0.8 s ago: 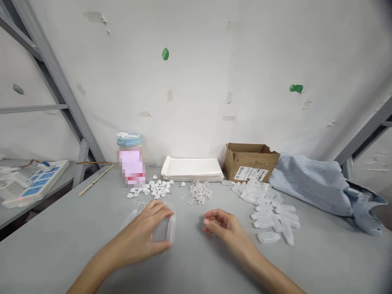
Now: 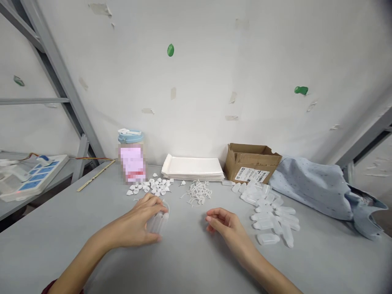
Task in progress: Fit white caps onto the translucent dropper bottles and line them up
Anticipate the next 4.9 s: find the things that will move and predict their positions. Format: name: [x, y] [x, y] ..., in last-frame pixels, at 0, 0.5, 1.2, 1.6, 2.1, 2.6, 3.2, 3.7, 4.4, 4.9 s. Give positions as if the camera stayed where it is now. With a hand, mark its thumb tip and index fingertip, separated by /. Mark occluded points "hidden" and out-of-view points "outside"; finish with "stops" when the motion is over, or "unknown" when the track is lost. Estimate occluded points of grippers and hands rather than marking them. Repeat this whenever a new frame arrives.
white cap with thin curved tip: hidden hidden hidden hidden hidden hidden hidden hidden [195, 189] [189, 178]
left hand: [157, 236]/[168, 217] [157, 239]/[169, 215] [160, 239]/[168, 217] [155, 238]/[168, 216] [157, 238]/[168, 218] [157, 236]/[167, 216] [156, 237]/[168, 219] [166, 234]/[175, 212] [197, 195]/[197, 203] [191, 179]/[190, 183]
right hand: [206, 216]/[206, 217] [210, 212]/[209, 213] [217, 202]/[217, 204] [221, 199]/[221, 201] [223, 198]/[223, 200] [224, 198]/[223, 199] [223, 198]/[223, 200] [231, 193]/[230, 195] [244, 194]/[235, 190] [245, 195]/[231, 189]

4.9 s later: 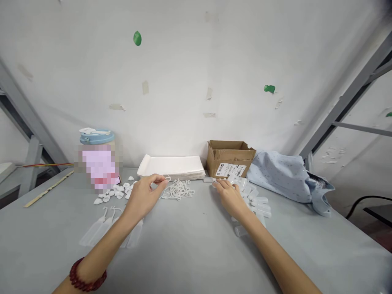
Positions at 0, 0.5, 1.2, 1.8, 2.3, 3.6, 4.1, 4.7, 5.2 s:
translucent dropper bottle: hidden [219, 185] [199, 201] [195, 205] [194, 205] [190, 219] [151, 230] [149, 226] [146, 231]
white cap with thin curved tip: [166, 179] [167, 181] [181, 193] [190, 196] [192, 198] [191, 205] [153, 216] [152, 210] [149, 219]
left hand: [167, 180]/[167, 184] [171, 183]/[171, 185] [179, 193]/[182, 196] [186, 202]/[193, 201] [187, 203]/[194, 203] [181, 227]/[193, 206] [150, 236]/[159, 218] [144, 232]/[151, 218] [136, 242]/[146, 220]
right hand: [224, 190]/[212, 185] [222, 188]/[213, 187] [201, 202]/[200, 194] [195, 210]/[190, 197] [193, 211]/[193, 200] [185, 220]/[192, 210] [146, 228]/[155, 219] [143, 224]/[153, 218] [155, 222]/[149, 225]

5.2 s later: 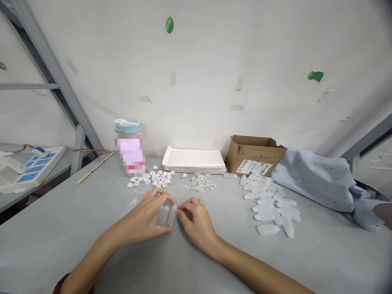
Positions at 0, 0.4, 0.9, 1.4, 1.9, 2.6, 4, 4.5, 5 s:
translucent dropper bottle: hidden hidden hidden hidden hidden hidden [240, 179] [229, 191] [222, 194]
white cap with thin curved tip: hidden hidden hidden hidden hidden hidden [214, 179] [210, 184] [208, 186]
left hand: [166, 225]/[173, 207] [164, 227]/[172, 210] [161, 228]/[171, 209] [162, 228]/[171, 207] [167, 228]/[174, 206] [191, 202]/[202, 206] [208, 193]/[216, 199] [212, 179]/[213, 180] [213, 185]/[214, 187]
right hand: [181, 210]/[175, 211] [179, 211]/[172, 213] [178, 213]/[173, 214] [180, 215]/[175, 210] [205, 199]/[198, 192] [241, 183]/[226, 176] [241, 183]/[236, 182] [226, 191]/[224, 186] [221, 198]/[220, 190]

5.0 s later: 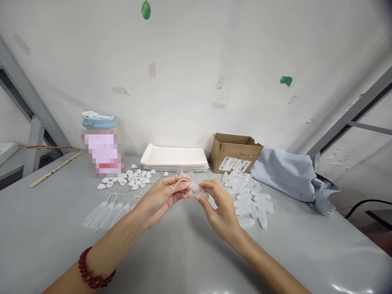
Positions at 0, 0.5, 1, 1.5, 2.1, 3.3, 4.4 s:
translucent dropper bottle: [200, 191] [197, 195] [198, 196] [196, 200] [195, 201] [154, 220] [154, 220]
white cap with thin curved tip: [186, 183] [190, 185] [194, 188] [196, 189] [197, 189] [158, 205] [156, 207]
left hand: [191, 183]/[192, 184] [194, 183]/[198, 188] [197, 189]/[198, 192] [195, 206]/[200, 191] [194, 207]/[199, 191] [150, 235]/[160, 213] [148, 231]/[157, 212]
right hand: [199, 195]/[198, 187] [196, 198]/[197, 189] [195, 198]/[192, 185] [194, 195]/[194, 191] [192, 197]/[196, 191] [158, 230]/[157, 215] [162, 226]/[156, 214]

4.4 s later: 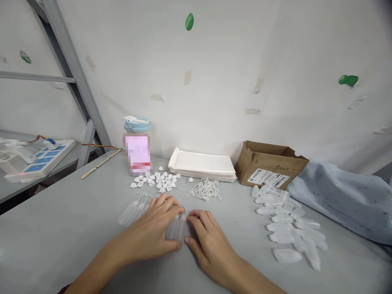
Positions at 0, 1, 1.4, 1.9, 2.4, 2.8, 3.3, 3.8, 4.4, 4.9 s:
left hand: [176, 241]/[185, 221] [178, 244]/[188, 221] [176, 240]/[187, 220] [177, 241]/[187, 220] [177, 240]/[187, 218] [175, 242]/[186, 215] [177, 242]/[186, 221] [177, 236]/[185, 218] [176, 242]/[183, 214] [176, 246]/[182, 212]

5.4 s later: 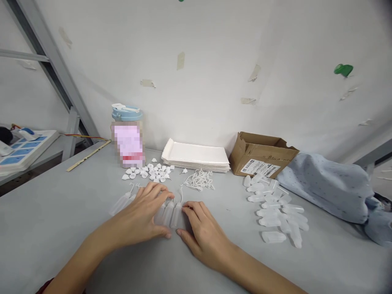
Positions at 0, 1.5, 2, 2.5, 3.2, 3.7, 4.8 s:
left hand: [169, 234]/[175, 202] [172, 227]/[183, 210] [167, 226]/[180, 210] [168, 227]/[181, 211] [166, 228]/[180, 210] [166, 227]/[181, 207] [166, 228]/[181, 207]
right hand: [181, 231]/[179, 213] [186, 236]/[184, 214] [185, 236]/[180, 212] [186, 237]/[179, 213] [185, 237]/[180, 211] [185, 237]/[180, 212] [190, 232]/[184, 209]

